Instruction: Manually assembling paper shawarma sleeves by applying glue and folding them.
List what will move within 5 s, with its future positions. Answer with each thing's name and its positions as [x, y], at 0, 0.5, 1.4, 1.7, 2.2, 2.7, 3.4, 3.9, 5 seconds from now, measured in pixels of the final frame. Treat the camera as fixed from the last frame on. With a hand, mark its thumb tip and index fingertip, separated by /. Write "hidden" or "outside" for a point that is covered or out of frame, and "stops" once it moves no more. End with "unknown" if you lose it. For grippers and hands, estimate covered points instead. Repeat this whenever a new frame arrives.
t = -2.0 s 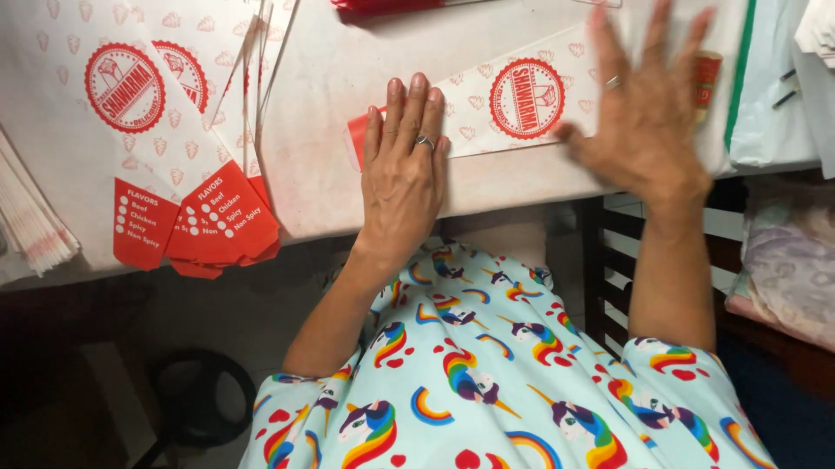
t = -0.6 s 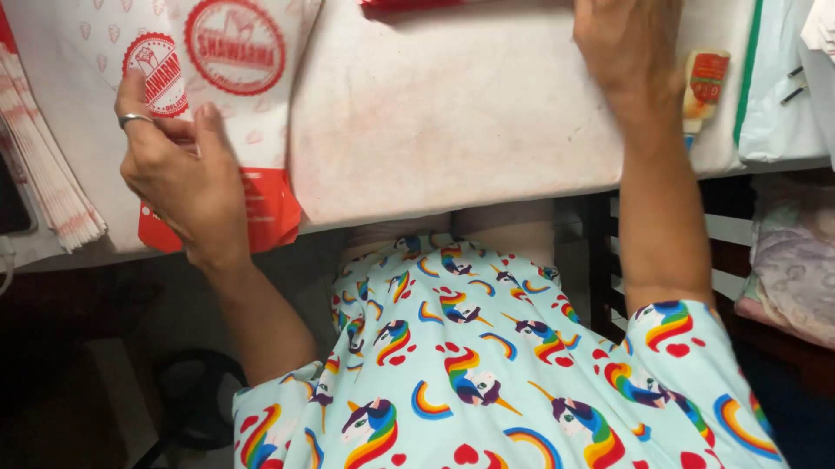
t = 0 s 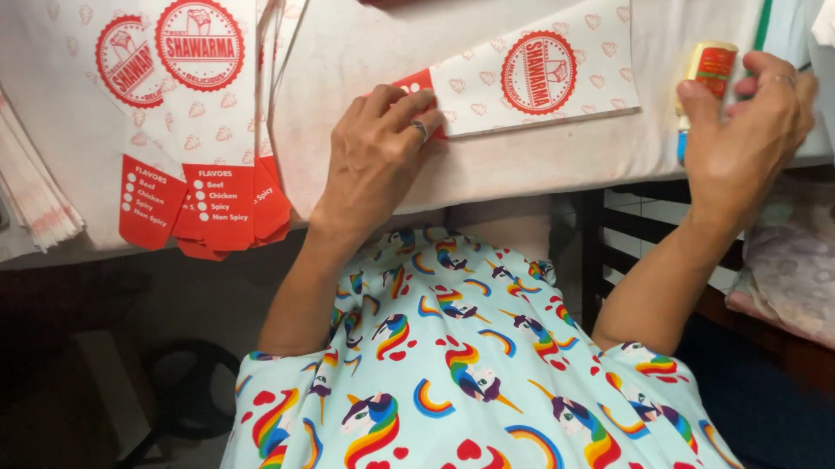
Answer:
yellow glue bottle with blue tip: [705, 89] [671, 105] [678, 115] [509, 137] [566, 101] [707, 98] stops
red and white shawarma sleeve: [511, 81] [514, 83] [510, 87] [503, 89] [495, 83] [506, 80] [506, 83] [503, 87] [501, 95]
left hand: [437, 142]/[436, 116] [418, 100]/[413, 95] [411, 94]/[401, 93] [408, 94]/[400, 81] [405, 123]/[403, 116] [417, 138]/[423, 127] [420, 135]/[421, 126] [417, 137]/[414, 136] [492, 121]/[474, 126]
right hand: [691, 83]/[742, 60] [656, 110]/[705, 91] [672, 110]/[707, 112] [507, 132]/[540, 119] [595, 90]/[659, 50] [605, 117]/[604, 103] [600, 113]/[596, 109] [595, 118]/[597, 114] [582, 141]/[610, 13]

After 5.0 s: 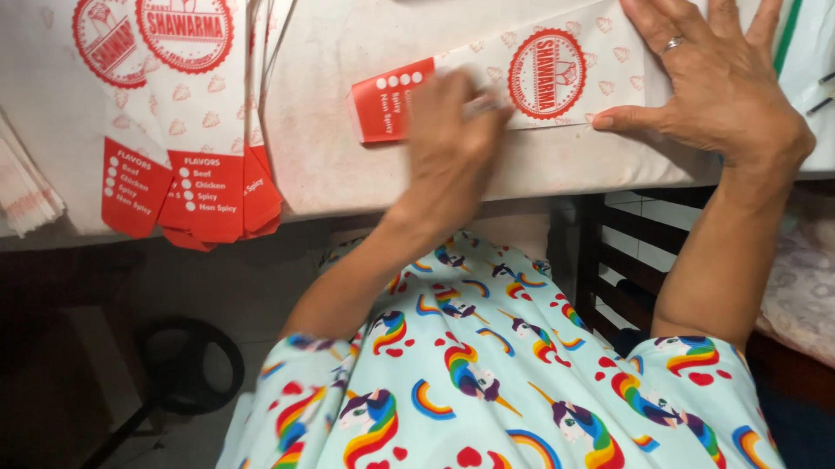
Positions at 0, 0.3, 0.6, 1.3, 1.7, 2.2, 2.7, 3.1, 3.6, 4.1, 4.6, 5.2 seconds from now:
yellow glue bottle with blue tip: [753, 83] [753, 83] [753, 83] [753, 83] [753, 83] [753, 83] [753, 83] [723, 77] [785, 82] [641, 103] [735, 109] [465, 133]
red and white shawarma sleeve: [515, 81] [523, 76] [514, 80] [516, 87] [511, 87] [513, 93] [233, 81] [198, 76] stops
left hand: [506, 108]/[488, 112] [513, 80]/[494, 32] [386, 128]/[352, 80] [460, 133]/[440, 60] [451, 136]/[442, 63] [497, 186]/[515, 120] [199, 99]/[122, 35] [419, 112]/[420, 75] [435, 92]/[439, 77] [434, 65]/[422, 62] [429, 63]/[417, 57] [434, 68]/[422, 55]
right hand: [597, 132]/outside [605, 130]/outside [606, 132]/outside [494, 167]/[527, 39] [448, 228]/[492, 98] [615, 132]/[701, 44] unknown

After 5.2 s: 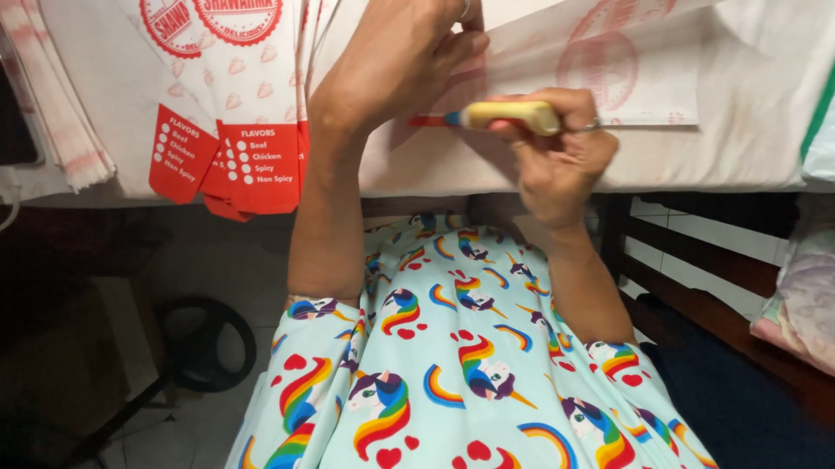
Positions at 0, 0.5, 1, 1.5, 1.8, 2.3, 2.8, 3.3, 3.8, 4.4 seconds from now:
yellow glue bottle with blue tip: [506, 117] [778, 89] [771, 86] stops
red and white shawarma sleeve: [564, 72] [565, 61] [572, 56] [570, 59] [569, 61] [560, 68] [563, 68] [564, 64] [557, 70] [554, 74]
left hand: [477, 51]/[465, 37] [471, 109]/[470, 99] [461, 105]/[468, 96] [448, 111]/[455, 98] [449, 111]/[453, 101] [437, 119]/[447, 103] [431, 122]/[441, 106] [453, 136]/[489, 103] [463, 142]/[477, 104] [554, 79]/[546, 16]
right hand: [493, 122]/[526, 102] [792, 67]/outside [657, 109]/[659, 99] [658, 108]/[658, 107] [660, 111]/[659, 108] [661, 115]/[658, 110] [663, 116]/[659, 111] [609, 136]/[626, 108] [567, 105]/outside [564, 120]/[616, 4]

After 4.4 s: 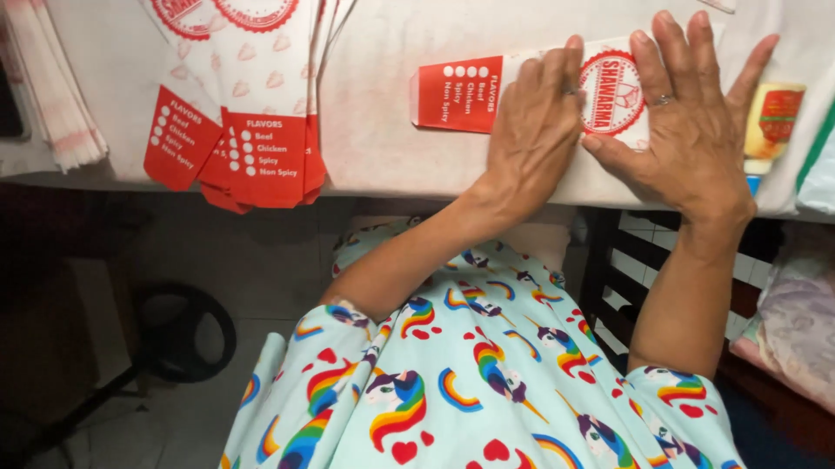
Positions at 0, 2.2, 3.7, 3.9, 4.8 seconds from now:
yellow glue bottle with blue tip: [770, 130] [770, 130] [738, 126] [791, 142] [507, 114]
red and white shawarma sleeve: [574, 94] [321, 46] [282, 55] stops
red and white shawarma sleeve: hidden hidden [609, 76] [605, 79] [592, 89]
left hand: [569, 98]/[568, 38] [284, 73]/[238, 8] [509, 70]/[504, 65] [510, 69]/[501, 64] [503, 76]/[504, 67]

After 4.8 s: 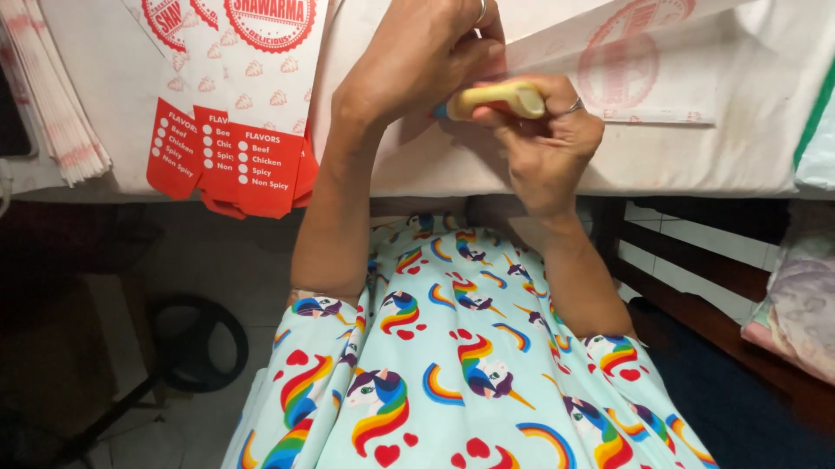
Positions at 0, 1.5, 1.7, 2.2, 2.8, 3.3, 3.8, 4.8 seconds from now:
yellow glue bottle with blue tip: [493, 102] [796, 95] stops
red and white shawarma sleeve: [581, 72] [584, 63] [584, 63] [584, 66] [582, 74] [572, 73] [594, 66] [562, 79]
left hand: [487, 63]/[489, 52] [485, 113]/[491, 109] [481, 121]/[489, 107] [499, 153]/[509, 111] [563, 86]/[570, 47] [420, 114]/[406, 59] [517, 109]/[514, 42] [526, 172]/[551, 105]
right hand: [487, 112]/[518, 88] [674, 111]/[674, 105] [634, 142]/[655, 104] [596, 103]/[622, 37] [592, 116]/[637, 3] [585, 115]/outside [514, 166]/[554, 34] [659, 134]/[760, 35]

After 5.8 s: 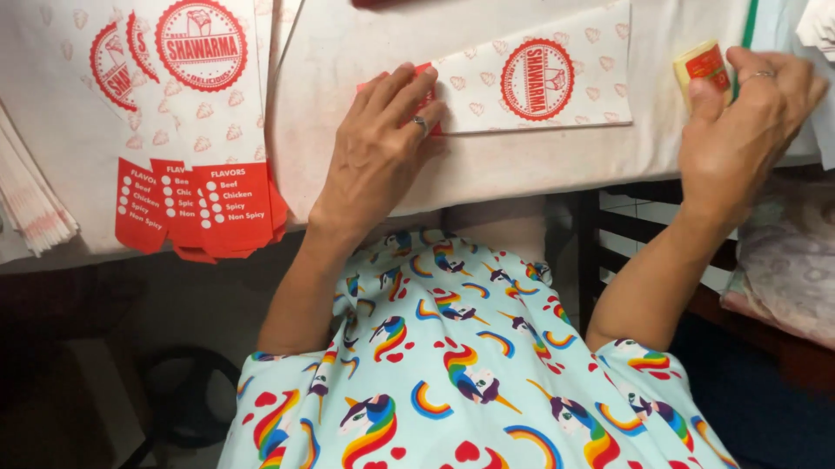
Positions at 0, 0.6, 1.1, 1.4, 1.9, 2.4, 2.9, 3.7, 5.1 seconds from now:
yellow glue bottle with blue tip: [703, 76] [612, 122] [682, 116] [698, 123] [444, 138] [711, 87] [700, 90] stops
left hand: [436, 137]/[436, 104] [422, 91]/[421, 82] [412, 85]/[410, 80] [412, 85]/[408, 78] [410, 80]/[407, 74] [426, 139]/[428, 124] [425, 132]/[429, 127] [427, 147]/[429, 129] [431, 130]/[418, 68]
right hand: [700, 85]/[722, 51] [592, 127]/[638, 104] [669, 111]/[706, 102] [693, 112]/[727, 116] [437, 140]/[464, 119] [721, 73]/[769, 36] [586, 123]/[587, 121] [505, 110]/[506, 66] [482, 148]/[519, 38]

